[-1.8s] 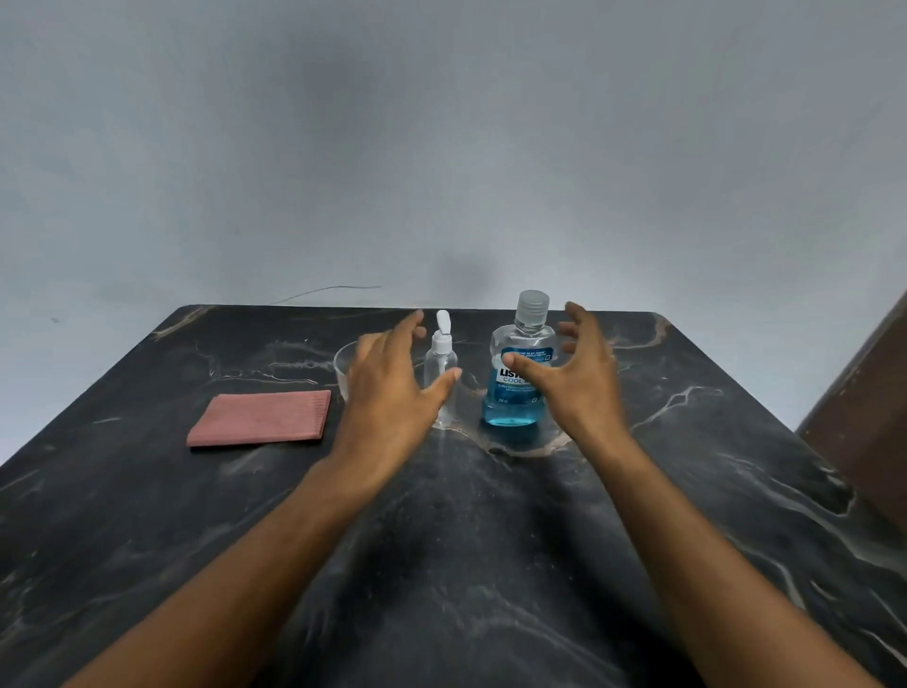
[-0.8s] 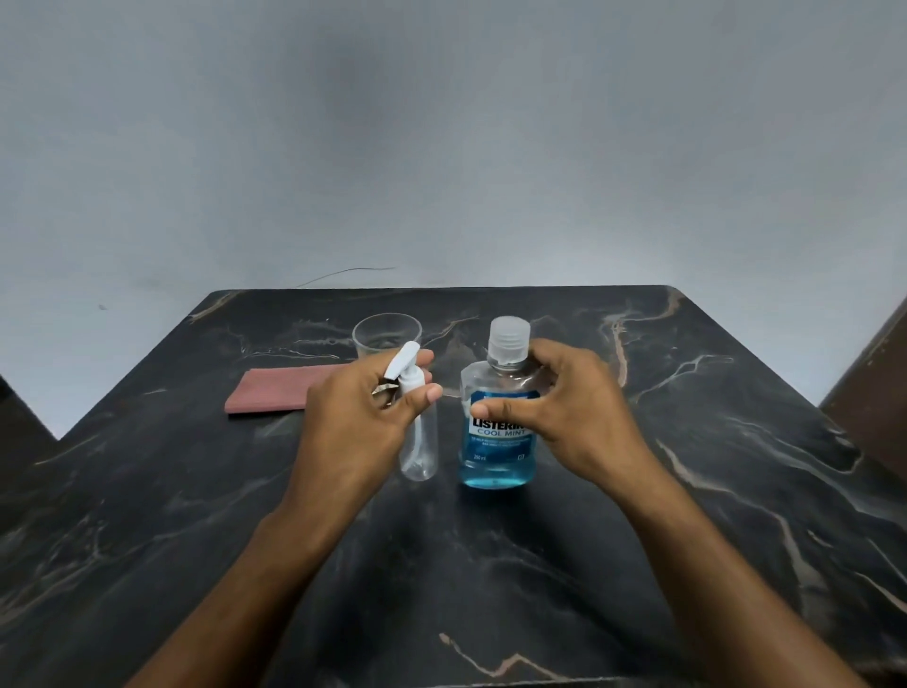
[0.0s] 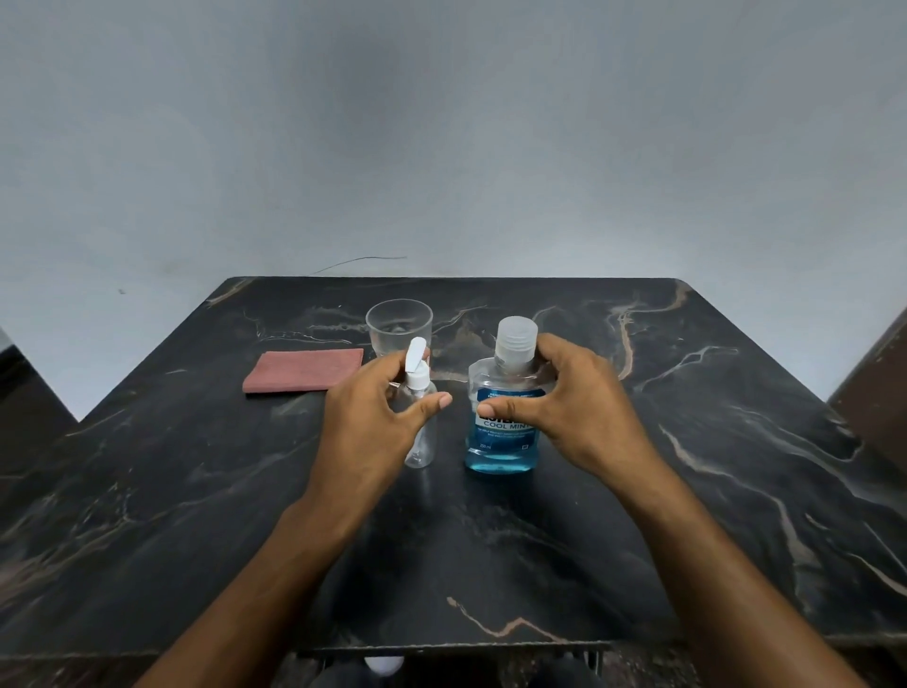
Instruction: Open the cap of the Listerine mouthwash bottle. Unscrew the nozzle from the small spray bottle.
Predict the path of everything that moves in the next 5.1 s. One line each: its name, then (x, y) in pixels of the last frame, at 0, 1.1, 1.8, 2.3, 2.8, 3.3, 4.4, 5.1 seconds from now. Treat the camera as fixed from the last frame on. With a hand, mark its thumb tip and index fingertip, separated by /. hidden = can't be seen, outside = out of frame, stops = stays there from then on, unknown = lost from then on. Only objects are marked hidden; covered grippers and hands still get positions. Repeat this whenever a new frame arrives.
Listerine mouthwash bottle: (505, 417) (516, 411) (520, 406) (520, 408) (520, 420) stops
translucent mouthwash cap: (516, 339) (519, 335) (519, 332) (523, 319) (610, 377) (567, 460) (556, 470) (556, 470)
small clear spray bottle: (417, 424) (415, 430) (415, 430) (415, 430) (415, 430) (415, 430) (413, 442) (404, 444)
left hand: (447, 398)/(427, 360) (571, 421)/(465, 341) (567, 387)/(484, 338) (571, 389)/(475, 335) (540, 413)/(458, 342) (490, 471)/(438, 411) (430, 422)/(426, 402) (426, 433)/(425, 410)
right hand: (477, 411)/(504, 350) (476, 345)/(514, 324) (488, 343)/(490, 312) (506, 325)/(488, 295) (585, 373)/(585, 350) (548, 463)/(559, 418) (404, 396)/(428, 397) (409, 400)/(423, 429)

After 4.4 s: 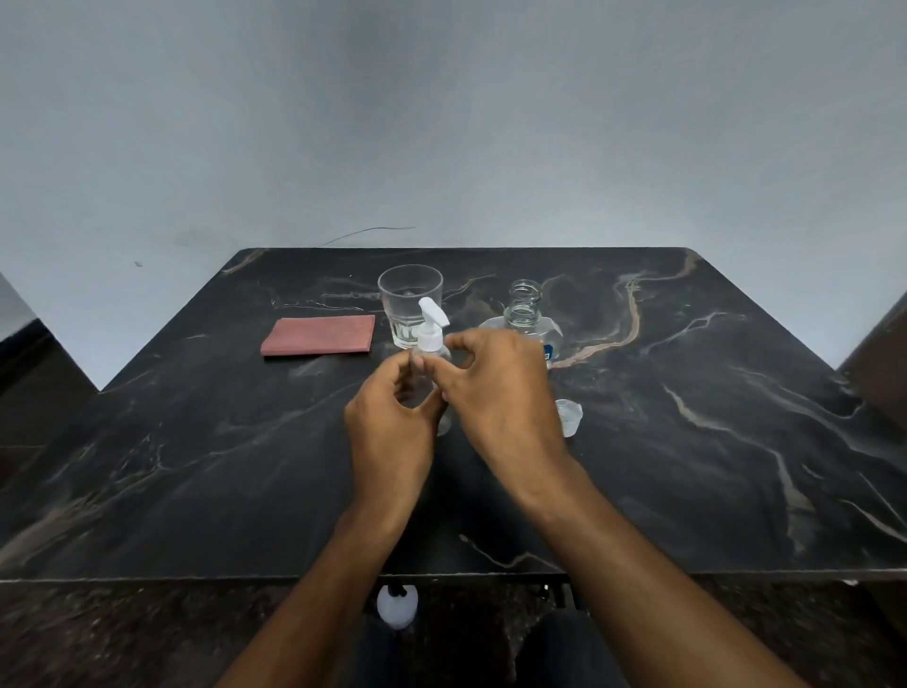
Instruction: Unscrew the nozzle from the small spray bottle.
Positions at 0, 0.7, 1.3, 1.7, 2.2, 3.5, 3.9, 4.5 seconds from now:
small clear spray bottle: (427, 393) (419, 393) (414, 396) (416, 395) (409, 388) (375, 376) (348, 335) (383, 322)
white pump nozzle with tube: (431, 332) (422, 332) (424, 332) (420, 330) (417, 319) (482, 211) (425, 380) (364, 459)
left hand: (442, 376)/(439, 357) (438, 386)/(438, 363) (428, 380)/(426, 366) (438, 392)/(433, 363) (436, 383)/(425, 356) (399, 371)/(385, 342) (371, 328)/(347, 302) (408, 318)/(380, 289)
right hand: (419, 349)/(441, 351) (423, 352)/(437, 377) (385, 345)/(424, 332) (412, 348)/(413, 356) (405, 333)/(416, 349) (467, 213)/(468, 241) (419, 388)/(420, 356) (364, 452)/(352, 422)

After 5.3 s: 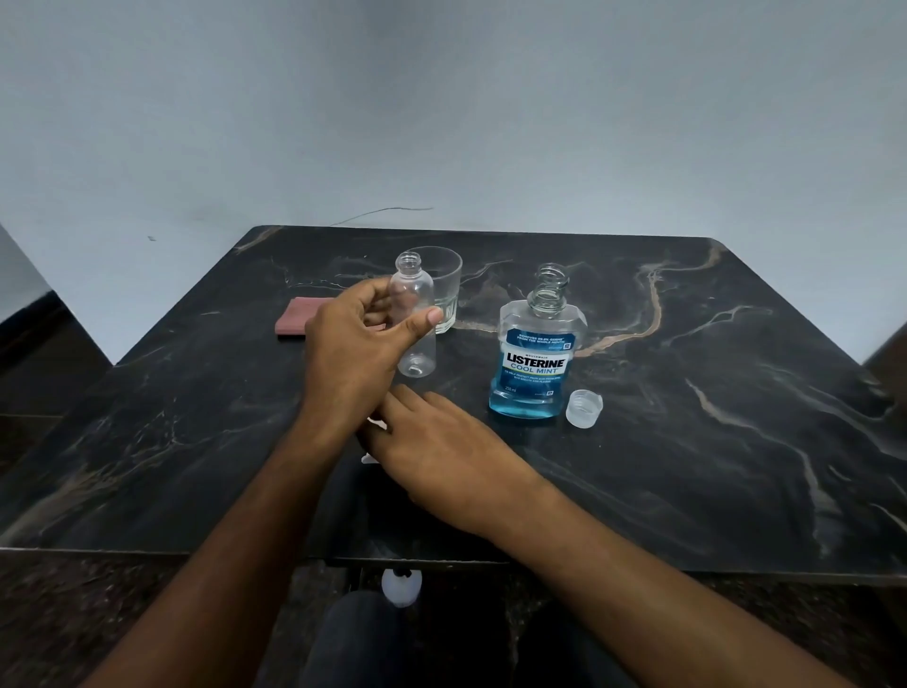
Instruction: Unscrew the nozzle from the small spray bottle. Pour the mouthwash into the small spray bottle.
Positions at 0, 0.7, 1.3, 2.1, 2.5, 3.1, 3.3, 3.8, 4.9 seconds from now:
Listerine mouthwash bottle: (536, 352) (536, 352) (537, 350) (560, 289) (561, 291) (564, 291) (564, 289) (564, 291) (571, 283)
small clear spray bottle: (412, 316) (446, 348) (449, 352) (460, 343) (469, 345) stops
white pump nozzle with tube: (373, 445) (362, 424) stops
left hand: (443, 310)/(409, 281) (471, 343)/(449, 318) (475, 346)/(452, 315) (490, 345)/(459, 312) (500, 349)/(465, 311) (506, 352)/(473, 316) (507, 356)/(474, 317) (505, 354)/(472, 314) (502, 354)/(468, 311)
right hand: (390, 455)/(366, 429) (538, 311)/(577, 245) (522, 362)/(538, 319) (538, 314)/(559, 225) (546, 323)/(536, 253) (555, 324)/(533, 258) (554, 325)/(532, 259) (555, 324)/(533, 259) (562, 312)/(537, 252)

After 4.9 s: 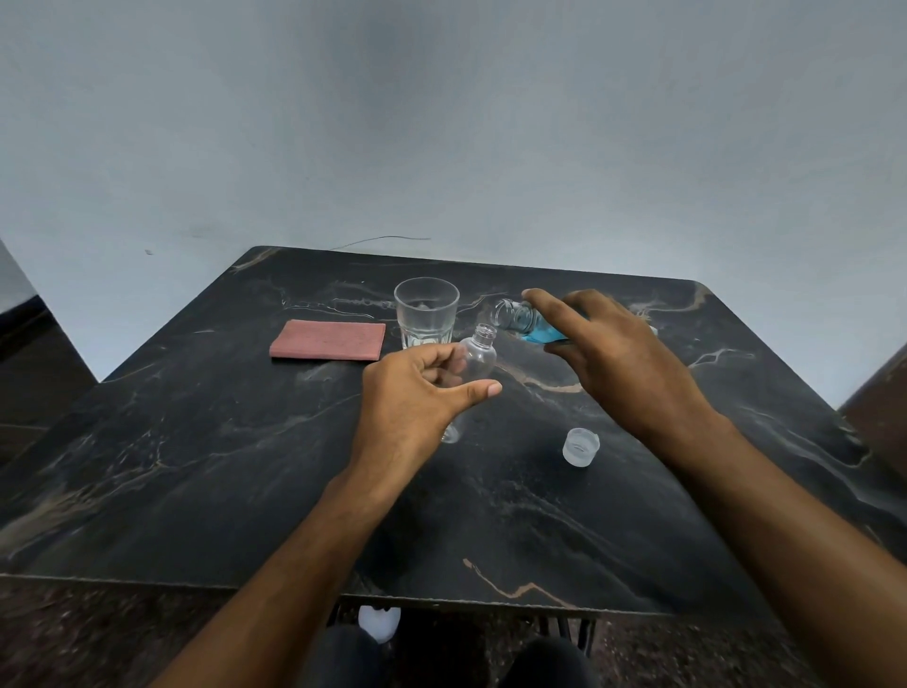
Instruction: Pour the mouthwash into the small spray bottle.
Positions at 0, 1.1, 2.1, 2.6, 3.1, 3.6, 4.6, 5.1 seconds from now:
Listerine mouthwash bottle: (567, 328) (572, 323) (576, 320) (580, 316) (580, 312) (582, 312) (574, 304) (567, 301)
small clear spray bottle: (468, 382) (469, 378) (471, 376) (472, 374) (470, 374) (471, 374) (462, 363) (475, 354)
left hand: (496, 389)/(464, 345) (500, 385)/(465, 338) (500, 383)/(466, 340) (501, 382)/(466, 337) (500, 383)/(467, 337) (500, 380)/(468, 339) (491, 366)/(455, 324) (505, 357)/(476, 325)
right hand: (556, 351)/(534, 292) (561, 349)/(534, 287) (564, 345)/(537, 286) (572, 338)/(536, 280) (579, 334)/(531, 278) (581, 332)/(534, 276) (563, 322)/(539, 261) (551, 329)/(542, 257)

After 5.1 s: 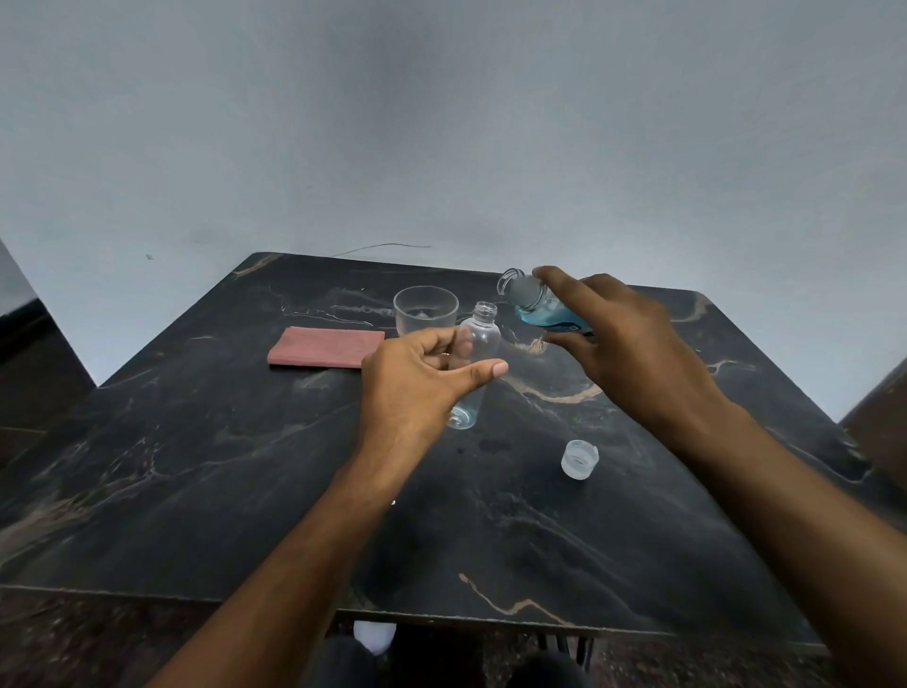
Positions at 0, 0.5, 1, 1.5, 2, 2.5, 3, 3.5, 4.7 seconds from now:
left hand: (504, 368)/(475, 335) (498, 374)/(466, 335) (499, 387)/(469, 341) stops
right hand: (550, 340)/(542, 268) (558, 345)/(535, 282) (566, 346)/(532, 287) (572, 339)/(528, 286) (575, 335)/(532, 285) stops

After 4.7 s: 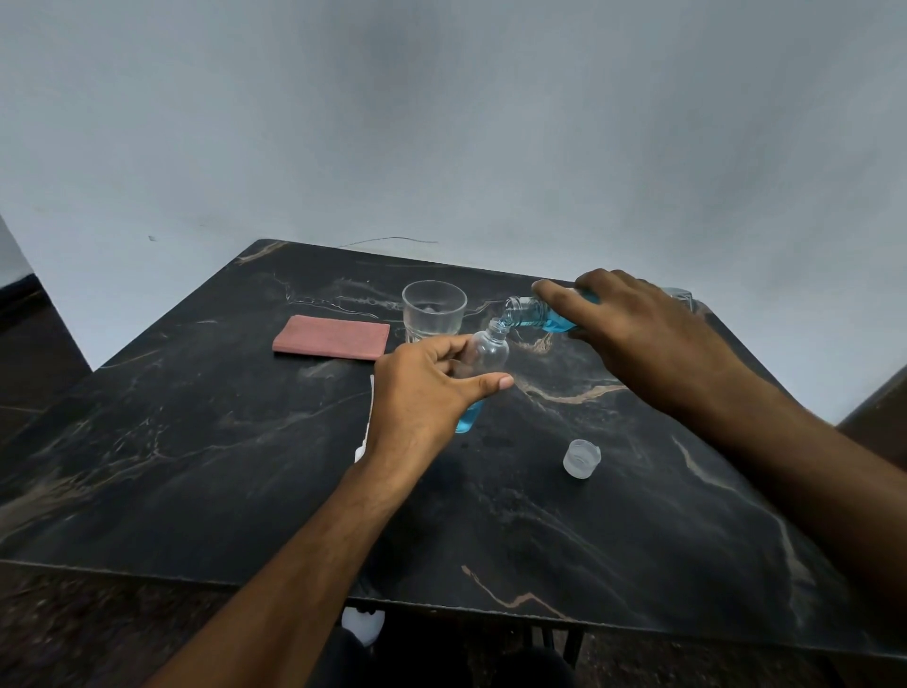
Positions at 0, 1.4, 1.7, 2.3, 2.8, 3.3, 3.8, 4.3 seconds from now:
right hand: (591, 337)/(545, 279) (588, 333)/(540, 277) (587, 329)/(539, 274) (596, 326)/(541, 275) (598, 326)/(543, 278) stops

